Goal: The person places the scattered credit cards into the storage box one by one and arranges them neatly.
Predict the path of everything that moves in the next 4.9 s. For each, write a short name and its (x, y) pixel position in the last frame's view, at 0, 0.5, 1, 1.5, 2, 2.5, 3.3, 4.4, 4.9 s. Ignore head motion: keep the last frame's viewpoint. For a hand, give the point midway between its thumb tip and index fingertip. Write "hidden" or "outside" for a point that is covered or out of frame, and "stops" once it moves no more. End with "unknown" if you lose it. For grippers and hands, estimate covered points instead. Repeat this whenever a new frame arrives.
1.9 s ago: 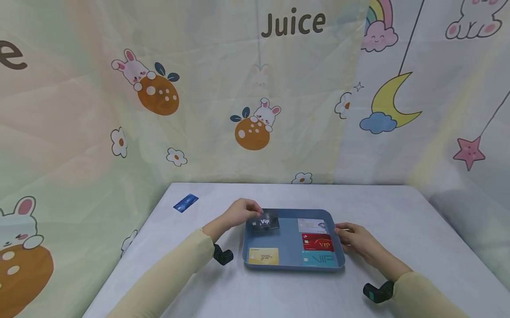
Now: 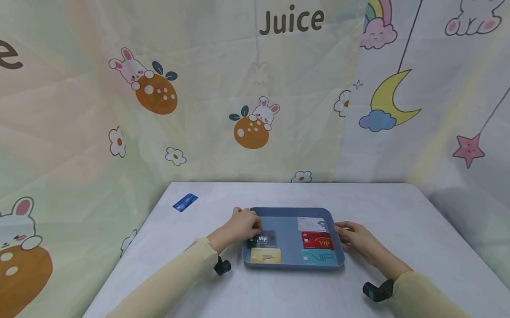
left hand: (262, 234) (262, 234) (264, 228) (259, 213) (241, 208) (226, 206) (194, 208) (184, 211) (183, 211)

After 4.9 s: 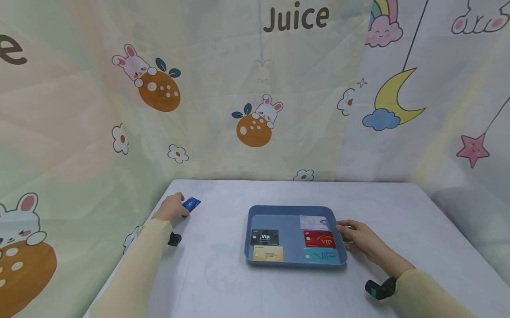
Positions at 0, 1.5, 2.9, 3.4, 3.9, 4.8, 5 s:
dark blue VIP card: (190, 205) (209, 198) (229, 195) (236, 197) (244, 200) (256, 206) (258, 208)
left hand: (185, 208) (206, 203) (226, 200) (233, 202) (242, 204) (254, 209) (256, 211)

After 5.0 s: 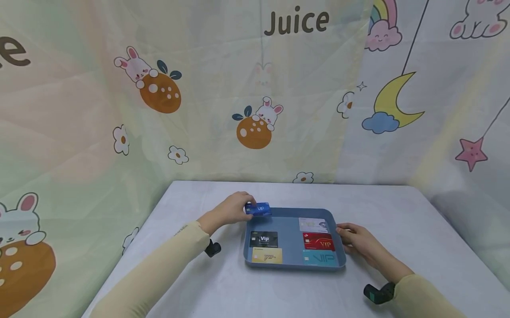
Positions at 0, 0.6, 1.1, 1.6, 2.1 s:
dark blue VIP card: (257, 209) (264, 215) (266, 219) (267, 222) (268, 224)
left hand: (256, 213) (263, 219) (264, 222) (263, 227) (263, 227)

